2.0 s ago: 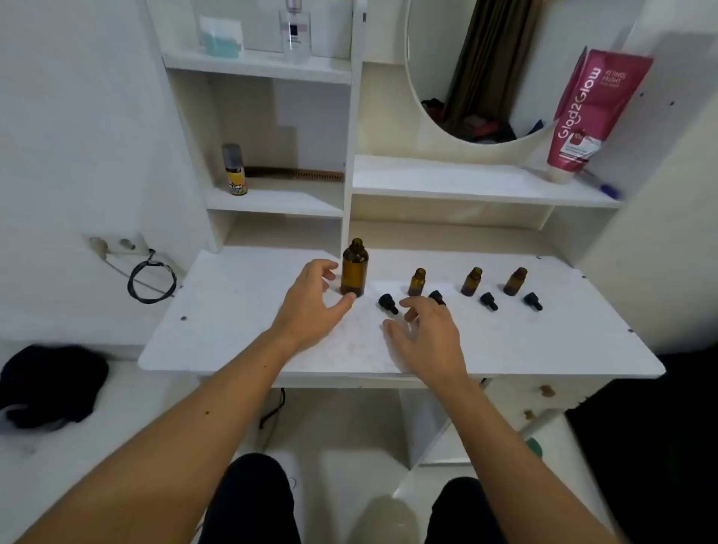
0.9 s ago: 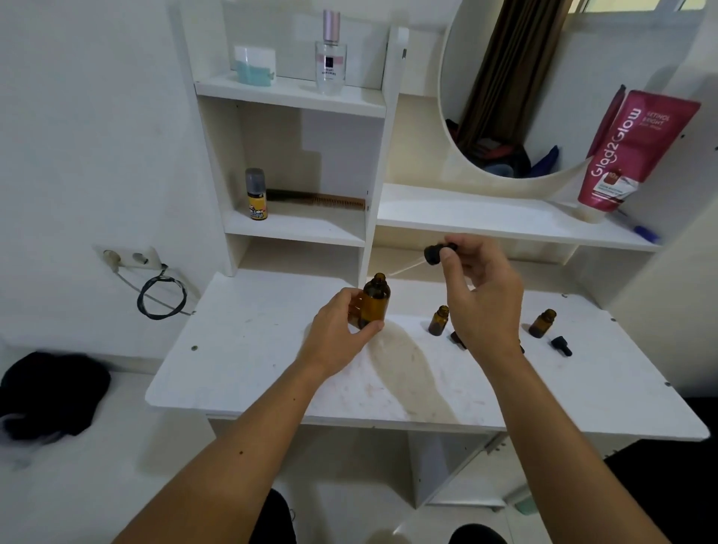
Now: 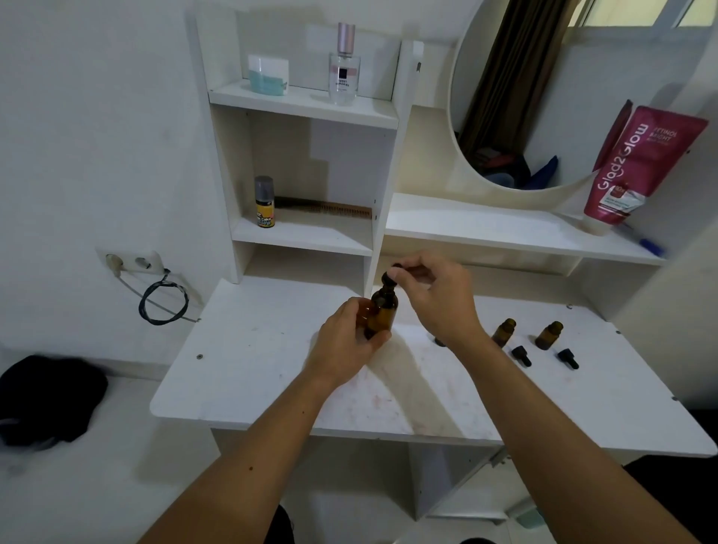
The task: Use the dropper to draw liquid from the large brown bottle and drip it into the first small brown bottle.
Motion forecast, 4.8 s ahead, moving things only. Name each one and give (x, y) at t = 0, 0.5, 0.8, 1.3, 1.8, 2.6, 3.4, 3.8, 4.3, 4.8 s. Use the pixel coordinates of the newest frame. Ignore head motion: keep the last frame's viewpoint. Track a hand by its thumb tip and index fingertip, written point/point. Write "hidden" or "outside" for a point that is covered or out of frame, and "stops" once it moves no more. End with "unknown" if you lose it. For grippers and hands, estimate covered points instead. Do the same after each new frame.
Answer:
large glass dropper with black cap: (389, 280) (395, 270) (427, 238) (496, 283) (483, 291) (463, 304) (443, 246) (416, 250) (392, 281) (408, 252)
left hand: (392, 331)/(371, 307) (392, 329)/(371, 305) (387, 335)/(360, 306) (437, 355)/(418, 328) (451, 337)/(443, 318) (450, 335)/(444, 322) (393, 346)/(377, 323) (393, 328)/(372, 302) (387, 327)/(371, 305) (388, 328)/(365, 304)
right hand: (395, 270)/(396, 265) (404, 260)/(403, 255) (441, 229)/(441, 220) (509, 274)/(508, 268) (491, 284)/(492, 280) (469, 295)/(467, 292) (456, 236)/(456, 228) (425, 240)/(424, 231) (398, 271)/(395, 270) (419, 243)/(416, 232)

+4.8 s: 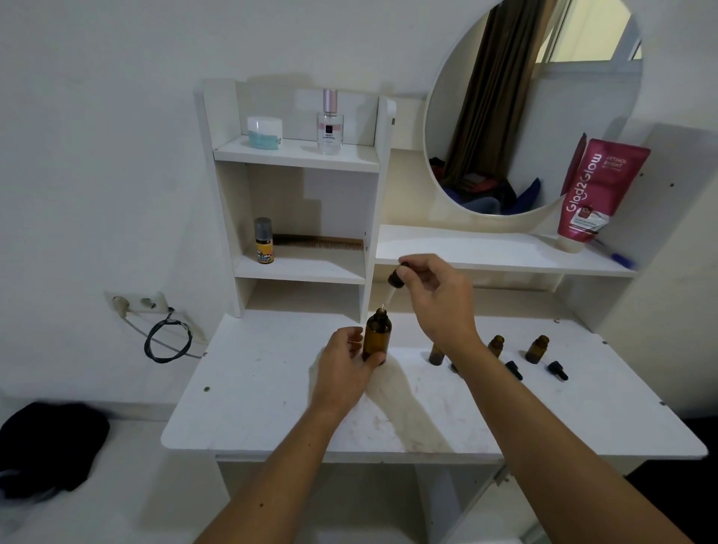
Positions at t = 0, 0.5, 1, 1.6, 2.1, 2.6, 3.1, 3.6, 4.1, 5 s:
large glass dropper with black cap: (396, 279) (469, 297) (478, 303) (456, 322) (452, 324) (466, 307) (443, 285) (402, 278) (385, 305) (407, 271)
left hand: (384, 351)/(361, 330) (412, 373)/(398, 358) (449, 361)/(428, 333) (446, 357)/(439, 341) (446, 357)/(439, 341) (444, 361)/(427, 340) (390, 367)/(380, 356) (384, 354)/(361, 329) (380, 352)/(366, 332) (380, 356)/(363, 335)
right hand: (405, 271)/(403, 261) (480, 290)/(479, 278) (489, 296)/(489, 288) (463, 313)/(461, 314) (459, 316)/(455, 311) (475, 302)/(471, 294) (454, 277)/(451, 266) (412, 270)/(410, 259) (392, 294)/(390, 293) (416, 262)/(416, 254)

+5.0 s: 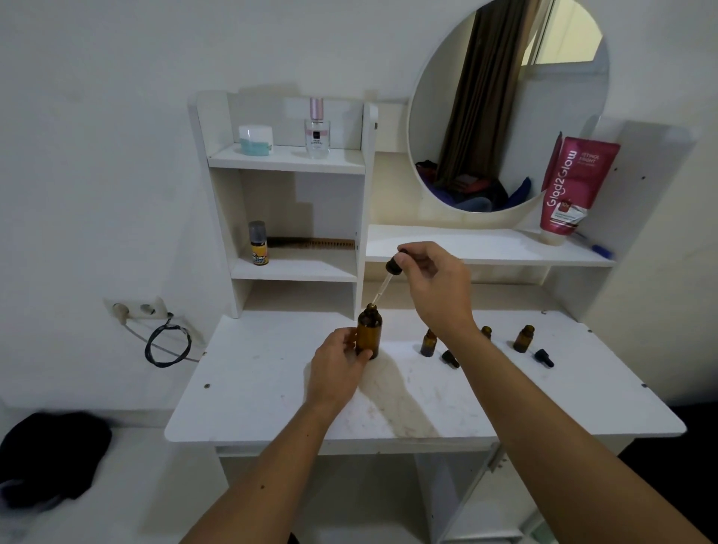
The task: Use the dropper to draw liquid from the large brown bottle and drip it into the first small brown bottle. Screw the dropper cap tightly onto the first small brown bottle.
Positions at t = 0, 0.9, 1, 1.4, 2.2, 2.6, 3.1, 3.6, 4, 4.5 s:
large glass dropper with black cap: (394, 266) (466, 295) (462, 297) (445, 314) (438, 318) (449, 300) (408, 272) (380, 284) (372, 308) (371, 306)
left hand: (372, 349)/(356, 330) (441, 351)/(422, 326) (440, 349)/(424, 326) (436, 345)/(428, 333) (434, 346)/(428, 332) (433, 354)/(416, 332) (384, 361)/(368, 347) (377, 345)/(359, 326) (375, 345)/(358, 327) (378, 347)/(354, 333)
right hand: (402, 257)/(402, 249) (478, 288)/(477, 281) (473, 290)/(472, 283) (454, 305)/(450, 306) (444, 310)/(442, 306) (459, 293)/(457, 288) (418, 264)/(419, 255) (387, 277)/(387, 268) (374, 300)/(376, 291) (410, 312)/(416, 300)

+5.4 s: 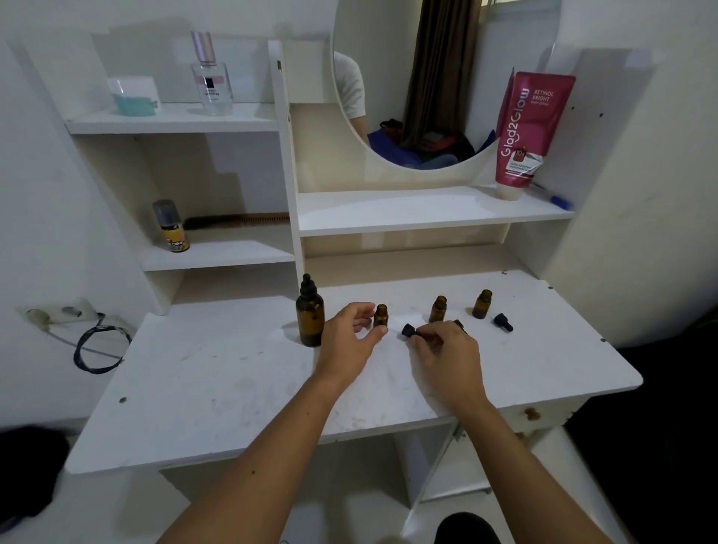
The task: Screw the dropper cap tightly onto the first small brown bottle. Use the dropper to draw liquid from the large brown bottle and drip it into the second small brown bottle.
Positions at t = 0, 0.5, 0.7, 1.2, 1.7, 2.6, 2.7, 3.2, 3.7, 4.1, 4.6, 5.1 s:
small black dropper cap: (409, 331) (412, 301) (404, 298) (383, 306) stops
left hand: (385, 327)/(371, 305) (385, 325)/(378, 309) (384, 324)/(378, 310) (385, 322)/(379, 311) (380, 325)/(378, 311) (381, 325)/(377, 310) (380, 326)/(377, 311) (380, 326)/(377, 312) (379, 325)/(379, 313) (381, 327)/(373, 307) (329, 339)/(307, 336) (329, 325)/(309, 307)
right hand: (417, 335)/(420, 330) (424, 306)/(423, 292) (418, 300)/(413, 286) (393, 304)/(385, 290) (383, 309)/(389, 302) (388, 310)/(389, 298) (385, 311)/(388, 303) (387, 311)/(383, 304) (384, 311)/(384, 306) (384, 314)/(390, 294) (339, 300)/(345, 284) (310, 280)/(310, 278)

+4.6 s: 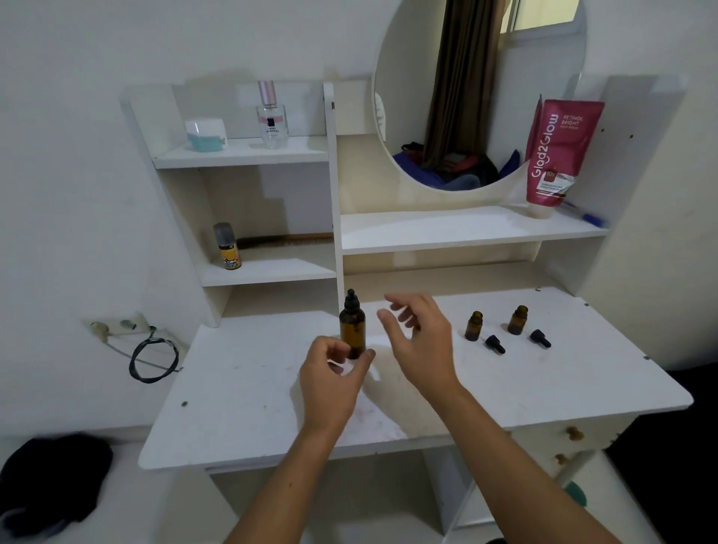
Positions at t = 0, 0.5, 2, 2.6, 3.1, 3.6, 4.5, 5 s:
large glass dropper with black cap: (351, 302) (352, 305) (493, 281) (499, 287) (485, 296) (485, 296) (416, 259) (367, 263)
left hand: (372, 350)/(350, 347) (370, 338)/(349, 321) (469, 362)/(442, 337) (486, 332)/(470, 312) (479, 329)/(474, 316) (477, 330)/(472, 315) (403, 361)/(391, 343) (367, 340)/(338, 321)
right hand: (382, 313)/(387, 298) (353, 295)/(353, 293) (508, 273)/(504, 270) (511, 281)/(509, 277) (494, 288)/(491, 290) (493, 290)/(491, 288) (426, 252)/(426, 244) (374, 257)/(375, 249)

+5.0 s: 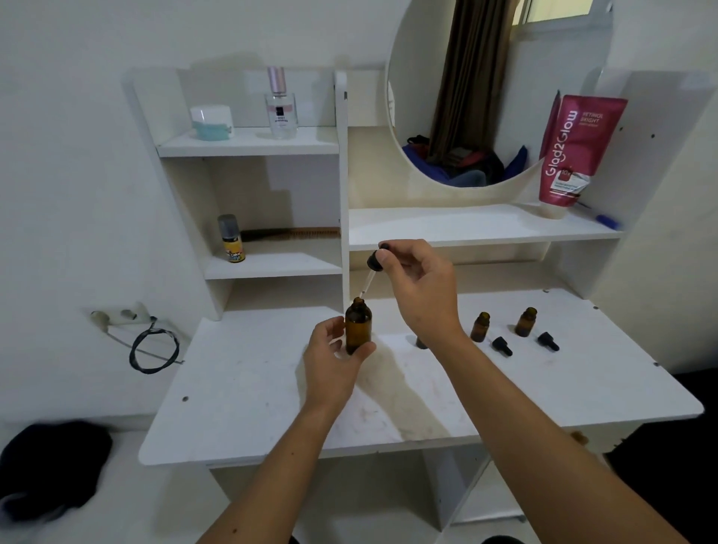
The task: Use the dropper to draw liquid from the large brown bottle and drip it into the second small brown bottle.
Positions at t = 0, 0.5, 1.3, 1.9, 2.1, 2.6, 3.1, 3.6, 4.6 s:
large glass dropper with black cap: (376, 261) (359, 292) (383, 256) (479, 278) (515, 283) (513, 282) (495, 297) (496, 299) (480, 267)
left hand: (373, 339)/(344, 318) (371, 339)/(349, 319) (372, 340)/(348, 320) (408, 355)/(381, 341) (461, 364)/(439, 341) (494, 340)/(471, 313) (480, 332)/(478, 319) (479, 333)/(478, 319) (441, 367)/(427, 345)
right hand: (384, 255)/(385, 247) (362, 283)/(363, 284) (392, 247)/(391, 242) (490, 271)/(489, 265) (527, 275)/(526, 271) (520, 275)/(522, 273) (501, 289)/(501, 289) (501, 292)/(501, 292) (489, 259)/(490, 252)

